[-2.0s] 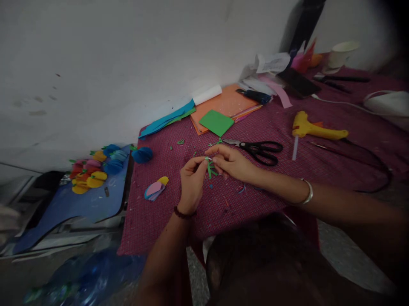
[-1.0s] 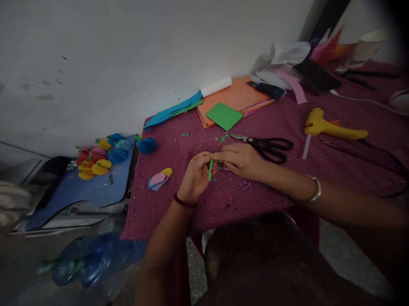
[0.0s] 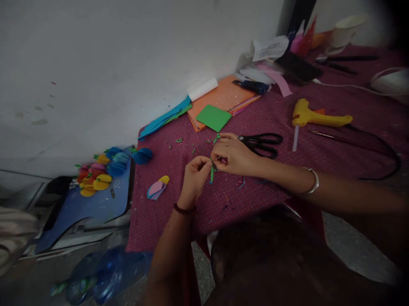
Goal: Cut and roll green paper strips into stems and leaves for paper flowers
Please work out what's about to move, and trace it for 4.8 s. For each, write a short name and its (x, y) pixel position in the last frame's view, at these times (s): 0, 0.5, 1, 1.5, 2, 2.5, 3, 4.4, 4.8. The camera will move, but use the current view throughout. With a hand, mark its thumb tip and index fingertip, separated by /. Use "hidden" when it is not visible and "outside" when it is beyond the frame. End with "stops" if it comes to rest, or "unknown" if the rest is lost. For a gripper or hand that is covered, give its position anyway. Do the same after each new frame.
right hand: (217, 160)/(217, 163) (217, 162)/(218, 166) (213, 164)/(215, 167) (218, 145)/(215, 147) (221, 166)/(220, 166) (217, 163)/(219, 163) (217, 162)/(218, 162) (219, 166)/(219, 168) (216, 164)/(217, 168)

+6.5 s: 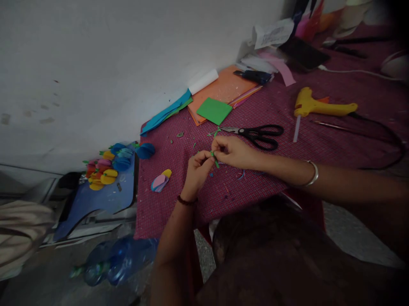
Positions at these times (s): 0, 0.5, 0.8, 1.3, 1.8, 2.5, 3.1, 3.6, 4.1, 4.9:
right hand: (217, 155)/(216, 155) (217, 157)/(216, 161) (216, 159)/(217, 159) (219, 161)/(220, 162) (217, 160)/(215, 163) (219, 161)/(219, 160) (216, 156)/(216, 156) (218, 160)/(216, 162) (216, 155)/(216, 156) (215, 160)/(215, 161)

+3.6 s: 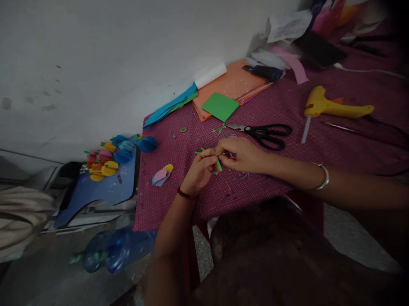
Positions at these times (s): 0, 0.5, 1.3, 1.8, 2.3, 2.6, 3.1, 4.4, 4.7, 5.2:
white plastic floss pick: hidden hidden hidden (223, 134) (231, 139) (230, 152) (230, 160) (227, 149) (231, 155) hidden
left hand: (219, 157)/(217, 161) (219, 153)/(216, 156) (218, 155)/(215, 159) (213, 150)/(213, 155) (219, 152)/(218, 158) (220, 155)/(217, 161) (218, 155)/(215, 162) (213, 154)/(213, 161) (213, 153)/(211, 159) (217, 150)/(216, 158)
right hand: (222, 157)/(220, 159) (221, 152)/(220, 153) (219, 157)/(219, 158) (214, 151)/(220, 150) (221, 152)/(222, 152) (224, 155)/(224, 158) (222, 156)/(222, 161) (218, 154)/(219, 154) (217, 149)/(220, 154) (218, 151)/(219, 151)

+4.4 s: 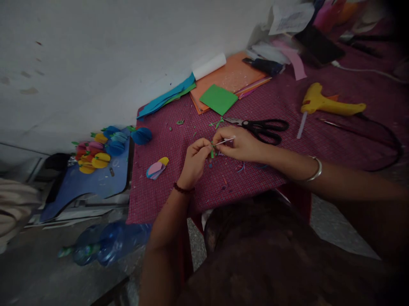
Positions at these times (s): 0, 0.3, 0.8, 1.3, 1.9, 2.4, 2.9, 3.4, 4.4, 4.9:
left hand: (211, 147)/(211, 153) (210, 145)/(209, 152) (215, 142)/(213, 150) (213, 145)/(212, 149) (217, 147)/(214, 151) (213, 144)/(212, 152) (220, 152)/(216, 159) (218, 149)/(216, 156) (215, 152)/(215, 156) (216, 147)/(214, 154)

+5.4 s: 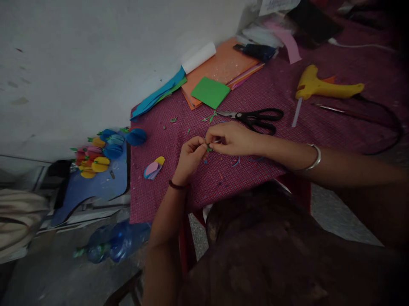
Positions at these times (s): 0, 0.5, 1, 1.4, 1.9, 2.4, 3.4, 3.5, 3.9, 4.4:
small rolled green paper strip: (208, 146) (207, 143) (206, 140) (206, 141) (200, 139) (203, 139) hidden hidden hidden hidden
left hand: (210, 144)/(206, 150) (208, 143)/(208, 151) (208, 148)/(209, 150) (205, 141)/(207, 149) (197, 133)/(200, 137) (201, 134)/(201, 137) (162, 132)/(166, 136) (193, 137)/(192, 138) (205, 148)/(200, 148) (183, 139)/(183, 139)
right hand: (212, 145)/(210, 147) (215, 145)/(214, 147) (212, 145)/(213, 148) (211, 145)/(212, 147) (204, 141)/(210, 139) (206, 141)/(209, 142) (213, 146)/(215, 146) (212, 147)/(215, 146) (214, 148)/(214, 148) (214, 144)/(215, 144)

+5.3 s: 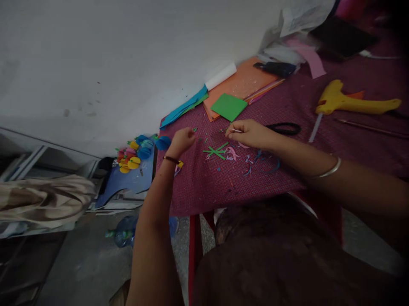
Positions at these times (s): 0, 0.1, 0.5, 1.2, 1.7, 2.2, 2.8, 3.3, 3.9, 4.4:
white plastic floss pick: (235, 130) (238, 126) (238, 127) (225, 138) (216, 147) (217, 150) (215, 154) (216, 153) stops
bunch of green paper strips: (216, 152) (216, 152) (224, 146) (205, 152) (205, 153) (205, 155) (200, 156) (207, 155) (206, 154) (201, 148)
left hand: (194, 138)/(195, 138) (204, 146)/(206, 147) (220, 157)/(222, 159) (205, 144)/(204, 145) (206, 145)/(207, 147) (203, 143)/(205, 148) (202, 144)/(204, 151) (203, 147)/(207, 151) (208, 147)/(209, 153) (206, 144)/(207, 149)
right hand: (225, 137)/(230, 139) (228, 134)/(232, 136) (229, 134)/(233, 136) (207, 150)/(217, 153) (209, 153)/(216, 156) (210, 155)/(220, 156) (210, 159)/(213, 164) (209, 160)/(215, 164) (211, 154)/(219, 165) (209, 155)/(214, 160)

